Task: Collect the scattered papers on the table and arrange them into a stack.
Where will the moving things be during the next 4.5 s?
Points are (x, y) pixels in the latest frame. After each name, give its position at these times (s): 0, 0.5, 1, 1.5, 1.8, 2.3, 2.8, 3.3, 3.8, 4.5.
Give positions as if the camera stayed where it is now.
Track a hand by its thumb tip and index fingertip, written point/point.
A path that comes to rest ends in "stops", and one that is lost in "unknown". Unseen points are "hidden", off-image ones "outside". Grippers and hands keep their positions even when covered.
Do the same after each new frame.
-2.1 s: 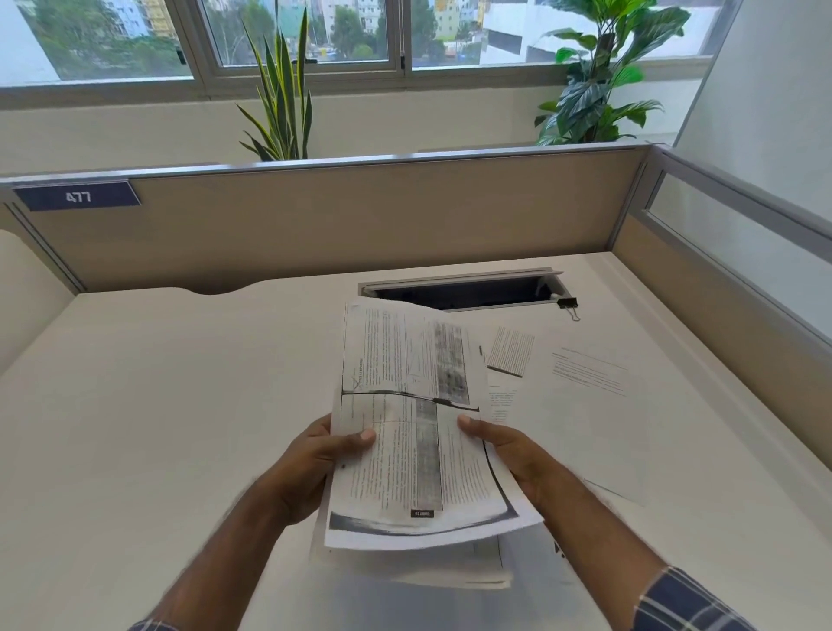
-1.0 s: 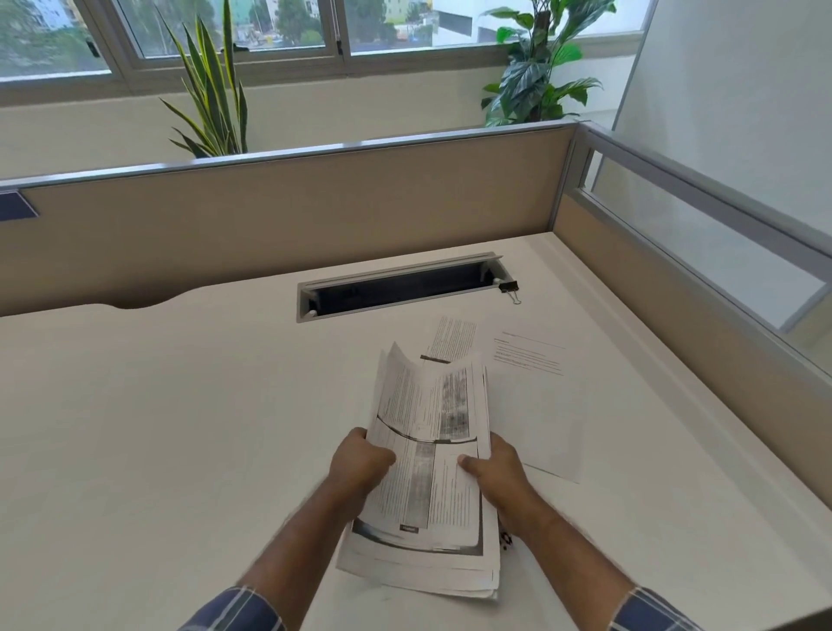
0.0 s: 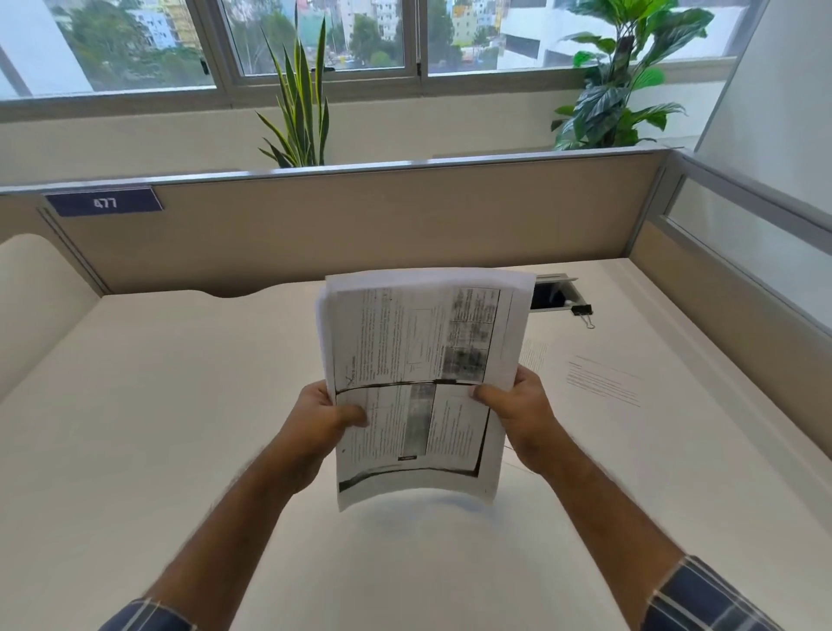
stack of printed papers: (421, 384) (407, 402) (413, 403) (415, 405) (413, 406) (414, 395) (410, 395) (478, 401) (590, 411) (583, 422)
left hand: (366, 421)/(378, 393) (356, 376)/(357, 345) (330, 330)/(353, 366) (332, 325)/(365, 357) (379, 403)/(378, 371) (378, 375)/(372, 371) (373, 412)/(378, 409) (442, 389)/(444, 386) (549, 383)/(549, 377) (556, 390)/(549, 385)
right hand: (466, 386)/(466, 363) (467, 351)/(466, 331) (500, 308)/(475, 334) (509, 306)/(476, 326) (470, 384)/(469, 352) (446, 374)/(445, 362) (446, 419)/(442, 413) (523, 406)/(525, 390) (639, 419)/(635, 409) (621, 428)/(632, 412)

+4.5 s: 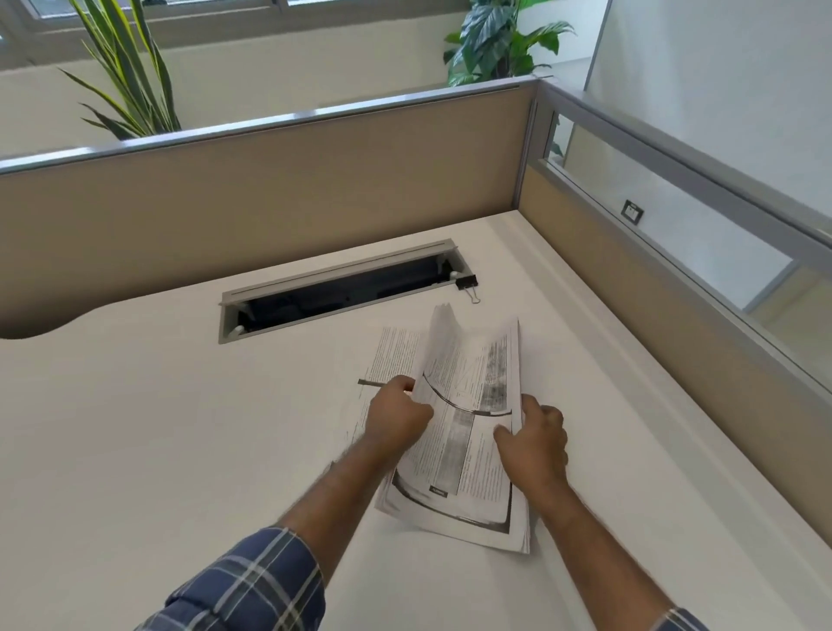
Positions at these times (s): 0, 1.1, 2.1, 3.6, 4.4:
stack of printed papers: (462, 427) (448, 392) (272, 463) (174, 477) (157, 473)
densely printed sheet: (390, 371) (355, 394) hidden hidden hidden
left hand: (428, 397)/(422, 391) (326, 435)/(322, 425) (144, 532)/(164, 489) (76, 491)/(79, 447) (70, 504)/(85, 463)
right hand: (502, 426)/(516, 402) (496, 404)/(489, 385) (350, 431)/(342, 413) (257, 523)/(250, 500) (207, 458)/(210, 421)

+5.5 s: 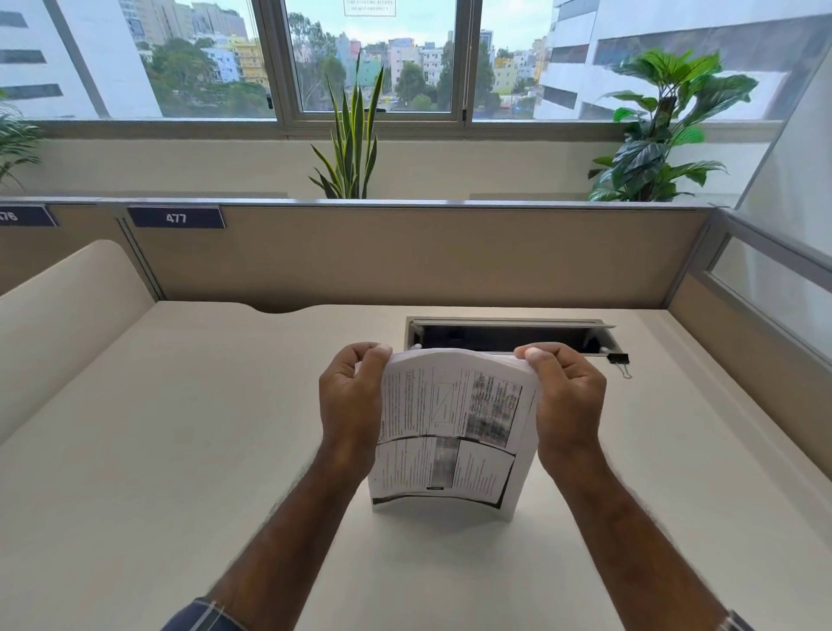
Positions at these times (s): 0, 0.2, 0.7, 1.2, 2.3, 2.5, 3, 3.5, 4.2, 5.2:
stack of printed papers: (451, 433) (451, 430) (451, 430) (450, 415) (454, 445) (454, 445) (450, 448) (453, 451) (450, 442) (461, 514)
left hand: (380, 349)/(394, 363) (386, 341)/(399, 358) (416, 375)/(412, 357) (419, 414)/(417, 401) (415, 456)/(414, 439) (420, 463)/(417, 442) (370, 363)/(398, 401) (424, 413)/(413, 399) (428, 462)/(423, 447) (393, 471)/(403, 495)
right hand: (532, 350)/(514, 363) (531, 348)/(512, 363) (512, 387)/(518, 352) (484, 424)/(486, 437) (533, 384)/(530, 371) (544, 361)/(534, 370) (537, 358)/(530, 378) (514, 415)/(528, 384) (488, 470)/(483, 454) (514, 492)/(510, 492)

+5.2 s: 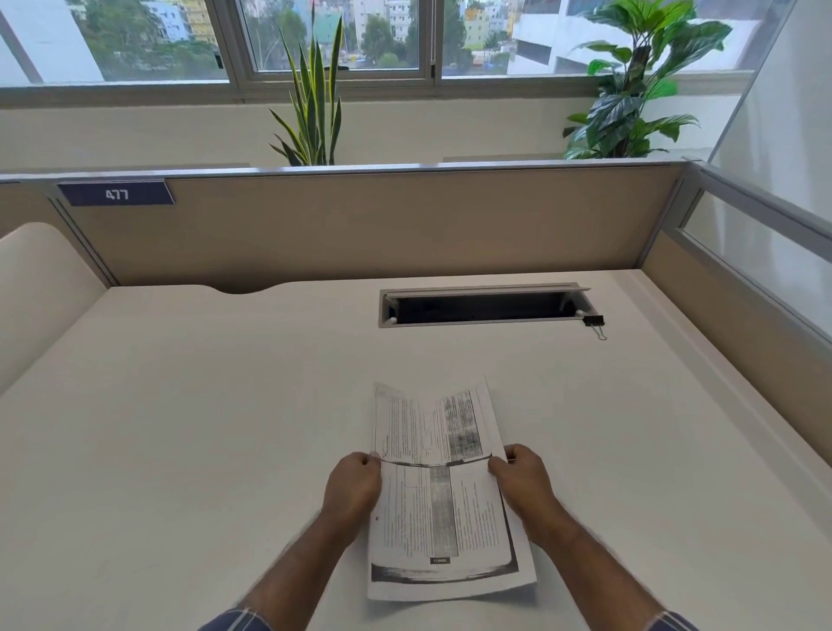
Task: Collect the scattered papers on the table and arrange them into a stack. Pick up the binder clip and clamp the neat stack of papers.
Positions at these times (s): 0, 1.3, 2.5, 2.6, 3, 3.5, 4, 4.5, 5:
black binder clip: (594, 323) (594, 323) (519, 353) (505, 363) (455, 406) (402, 424) (407, 442) (398, 435) (383, 451)
left hand: (370, 450)/(382, 472) (537, 346)/(526, 337) (507, 383)/(514, 377) (491, 391)/(495, 382) (450, 445)/(463, 444) (418, 457)/(424, 466) (384, 470)/(391, 475) (369, 435)/(388, 446) (401, 445)/(409, 435)
right hand: (493, 461)/(489, 461) (585, 340)/(594, 324) (518, 351)/(517, 347) (506, 360)/(505, 356) (454, 402)/(451, 398) (412, 454)/(412, 461) (450, 445)/(451, 457) (435, 435)/(426, 442) (414, 449)/(416, 451)

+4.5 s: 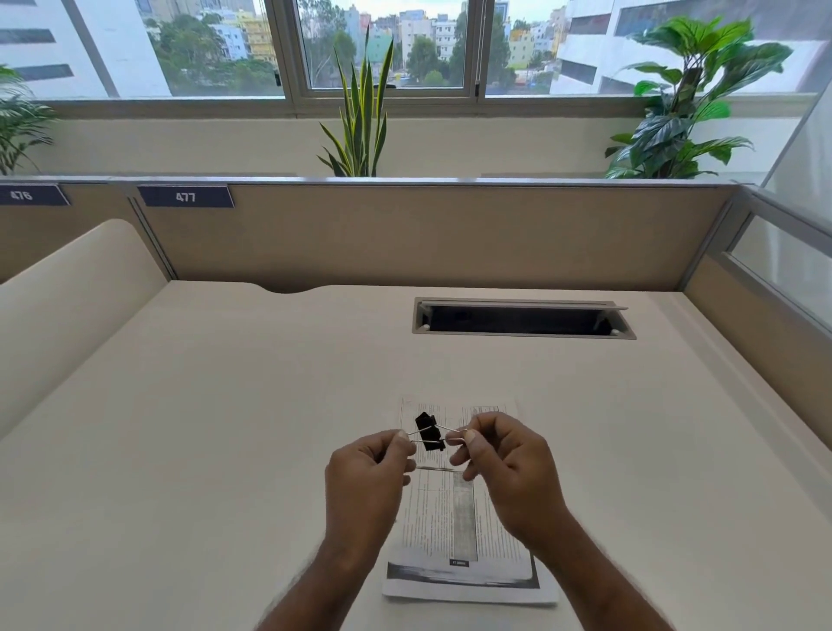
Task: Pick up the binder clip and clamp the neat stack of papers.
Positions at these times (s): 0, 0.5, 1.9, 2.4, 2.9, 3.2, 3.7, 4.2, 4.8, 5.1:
stack of printed papers: (463, 497) (463, 497) (463, 497) (463, 496) (462, 493) (462, 488) (462, 484) stops
black binder clip: (430, 432) (415, 445) (444, 423) (454, 424) (452, 424) (448, 377) (444, 370) (438, 376) (425, 379) (427, 381)
left hand: (404, 429)/(421, 440) (434, 441)/(441, 432) (402, 404)/(382, 407) (417, 413)/(414, 421) (405, 393)/(411, 403) (409, 389)/(417, 398) (411, 388)/(420, 395) (413, 386)/(421, 393) (413, 388)/(420, 398) (413, 390)/(420, 399)
right hand: (468, 433)/(458, 439) (446, 445)/(448, 447) (456, 420)/(455, 414) (470, 424)/(461, 417) (467, 424)/(459, 420) (457, 379)/(455, 364) (448, 359)/(442, 351) (441, 367)/(436, 359) (430, 375)/(425, 361) (432, 378)/(435, 354)

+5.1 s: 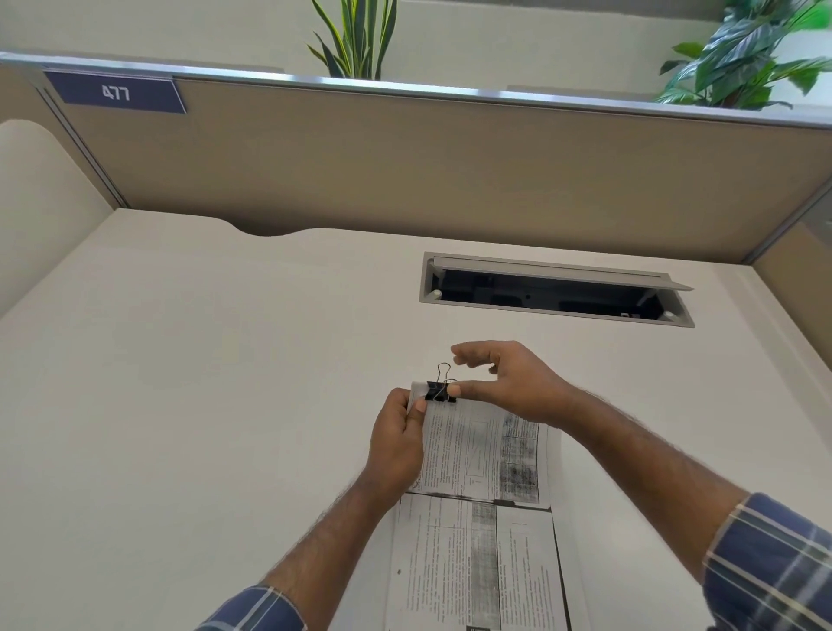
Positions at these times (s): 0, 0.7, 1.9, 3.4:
stack of printed papers: (481, 505) (480, 517) (405, 454) (356, 297)
black binder clip: (441, 390) (414, 372) (343, 279) (337, 232)
left hand: (420, 395)/(429, 407) (391, 379)/(405, 391) (318, 444)/(332, 443) (319, 306)/(294, 287)
right hand: (448, 389)/(452, 348) (530, 493)/(520, 465) (503, 487)/(481, 472) (410, 334)/(414, 332)

